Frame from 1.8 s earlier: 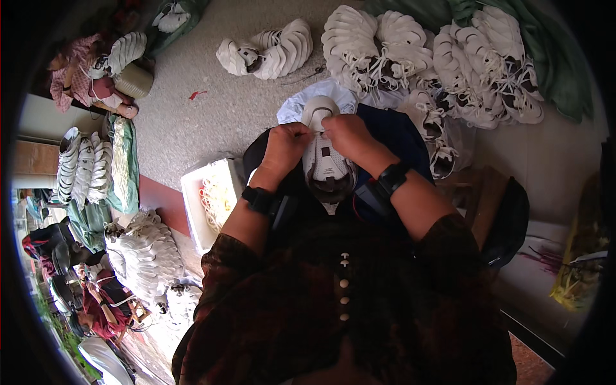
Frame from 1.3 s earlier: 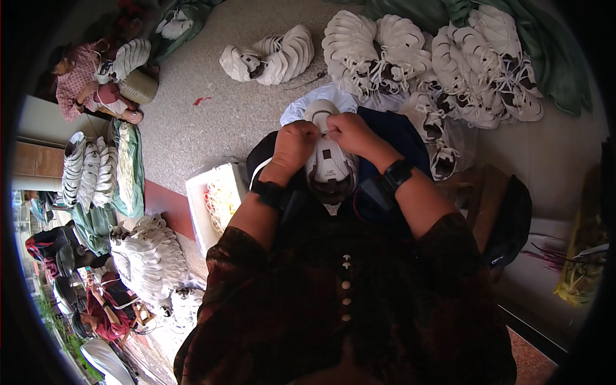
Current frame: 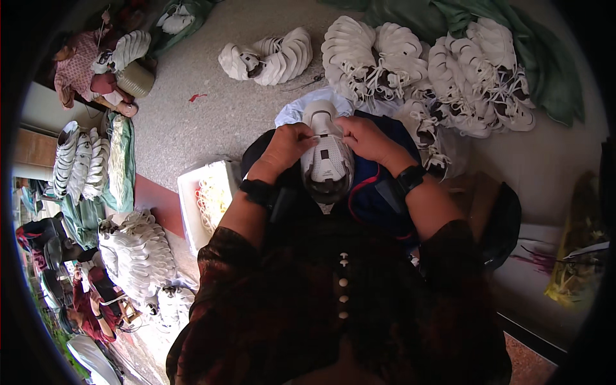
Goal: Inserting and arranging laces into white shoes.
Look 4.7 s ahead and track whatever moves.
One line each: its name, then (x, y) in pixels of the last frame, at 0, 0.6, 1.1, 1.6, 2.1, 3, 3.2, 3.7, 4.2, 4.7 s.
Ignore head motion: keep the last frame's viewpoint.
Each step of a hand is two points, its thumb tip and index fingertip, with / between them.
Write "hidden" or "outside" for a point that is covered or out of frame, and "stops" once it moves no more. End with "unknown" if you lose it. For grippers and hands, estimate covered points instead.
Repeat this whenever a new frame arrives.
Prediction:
white shoelace: (327, 136) (312, 136) (325, 132) (324, 143) (320, 134) stops
left hand: (314, 143)/(310, 138) (286, 147)/(284, 145) (260, 148)/(259, 147) (155, 188)/(156, 189) (155, 241)/(153, 240) (266, 158)/(267, 157) (263, 158)/(265, 158) (312, 153)/(319, 150) (322, 150)/(322, 144) (328, 165)/(324, 165)
right hand: (344, 135)/(346, 132) (339, 132)/(335, 130) (407, 112)/(406, 111) (570, 146)/(569, 149) (418, 126)/(418, 127) (338, 129)/(344, 132) (338, 131)/(342, 132) (334, 136)/(335, 132) (337, 140)/(337, 137) (338, 141)/(339, 141)

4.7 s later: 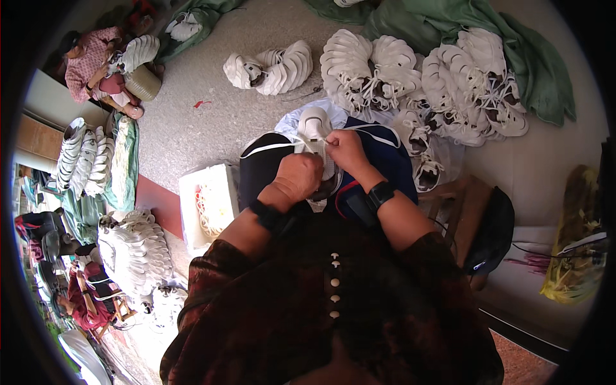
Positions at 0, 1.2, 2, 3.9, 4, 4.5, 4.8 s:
white shoe upper: (318, 150) (310, 156) (312, 156) (319, 159) (319, 156) (306, 177) (306, 177)
white shoelace: (314, 141) (315, 137) (317, 139) (333, 146) (335, 144) (321, 153) (319, 152)
left hand: (318, 167)/(315, 168) (305, 139)/(305, 133) (311, 145)/(307, 145) (314, 156)/(309, 155) (310, 156)/(308, 156) (312, 161)/(311, 158) (318, 157)/(319, 156)
right hand: (328, 146)/(329, 146) (315, 149)/(313, 139) (319, 146)/(317, 143) (391, 117)/(379, 127) (383, 124)/(376, 128) (323, 152)/(322, 152) (320, 159)/(319, 162)

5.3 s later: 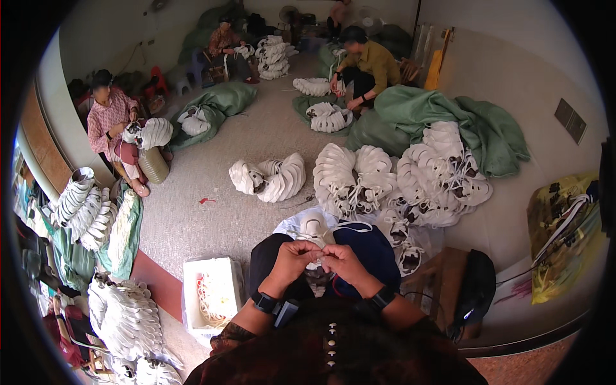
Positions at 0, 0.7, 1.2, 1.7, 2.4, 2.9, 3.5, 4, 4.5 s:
white shoelace: (321, 248) (322, 251) (323, 248) (320, 253) (319, 255) (322, 239) (354, 235) (359, 245) (359, 238)
left hand: (320, 253)/(321, 253) (319, 254)/(318, 253) (322, 253)/(321, 251) (320, 255)/(320, 247) (317, 258)/(317, 257) (315, 266)/(315, 254) (302, 248)/(300, 243) (306, 235)/(305, 237) (309, 230)/(310, 236)
right hand: (322, 259)/(323, 262) (321, 262)/(319, 263) (327, 257)/(325, 258) (326, 256)/(324, 258) (320, 265)/(323, 264) (333, 233)/(332, 240) (492, 176)/(476, 168) (477, 178)/(458, 165) (451, 187)/(432, 170)

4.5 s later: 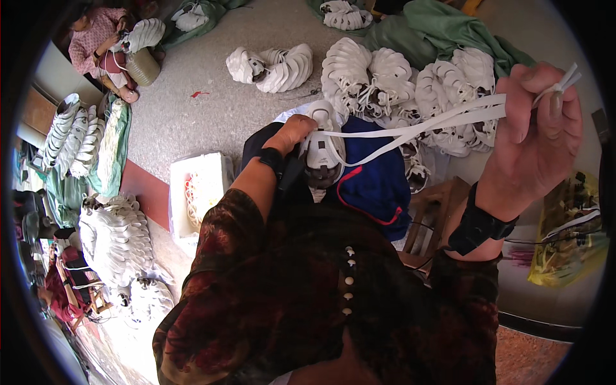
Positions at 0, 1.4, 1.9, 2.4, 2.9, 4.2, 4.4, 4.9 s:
white shoelace: (409, 134) (324, 178) (323, 180) (323, 187) (319, 181) stops
left hand: (314, 124)/(314, 130) (339, 166)/(333, 164) (338, 165)/(334, 164) (326, 170)/(334, 166) (312, 133)/(309, 130) (299, 125)/(297, 127) (276, 125)/(277, 128) (276, 131)/(276, 134)
right hand: (554, 111)/(531, 77) (333, 122)/(333, 127) (330, 127)/(329, 128) (329, 130)/(330, 134) (329, 128)/(328, 131) (341, 122)/(341, 125) (347, 136)/(348, 132) (338, 153)/(336, 145)

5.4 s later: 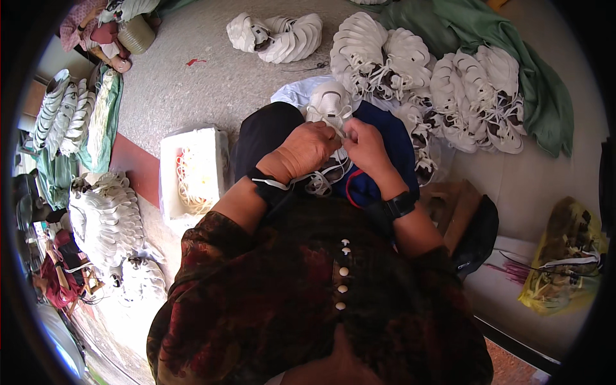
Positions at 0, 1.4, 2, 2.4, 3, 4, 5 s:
white shoelace: (332, 159) (338, 125) (330, 118) (326, 120) (331, 114) (330, 110) (330, 116)
left hand: (329, 151)/(336, 144) (181, 126)/(188, 131) (155, 149)/(163, 156) (213, 155)/(208, 142) (321, 123)/(316, 119) (313, 117)/(312, 116) (211, 133)/(212, 136)
right hand: (348, 137)/(348, 132) (430, 139)/(430, 138) (455, 166)/(458, 163) (427, 154)/(429, 148) (346, 117)/(345, 112) (341, 117)/(340, 109) (430, 139)/(430, 138)

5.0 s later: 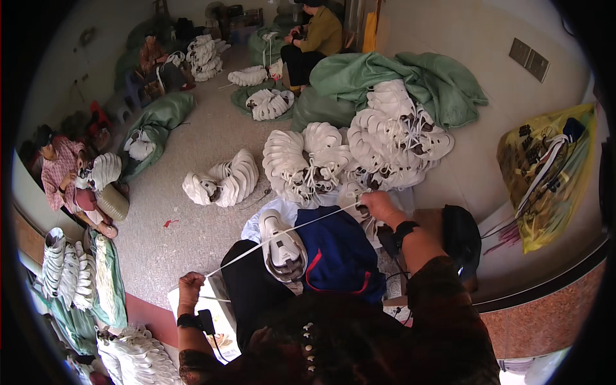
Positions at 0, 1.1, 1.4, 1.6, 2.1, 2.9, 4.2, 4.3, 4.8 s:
white shoelace: (280, 233) (280, 230) (277, 230) (277, 231) (276, 230) (283, 231) (265, 238) (265, 238) (268, 230)
left hand: (203, 279)/(204, 281) (195, 320)/(195, 326) (239, 258)/(241, 258) (259, 251)/(260, 250) (257, 251)/(258, 251) (283, 232)/(283, 234) (250, 239)/(249, 241) (257, 237)/(255, 238) (267, 235)/(263, 231)
right hand: (365, 203)/(365, 202) (380, 203)/(383, 205) (292, 226)/(301, 226) (287, 227)/(296, 226) (285, 225)/(288, 223) (289, 232)/(290, 230) (278, 241)/(276, 236) stops

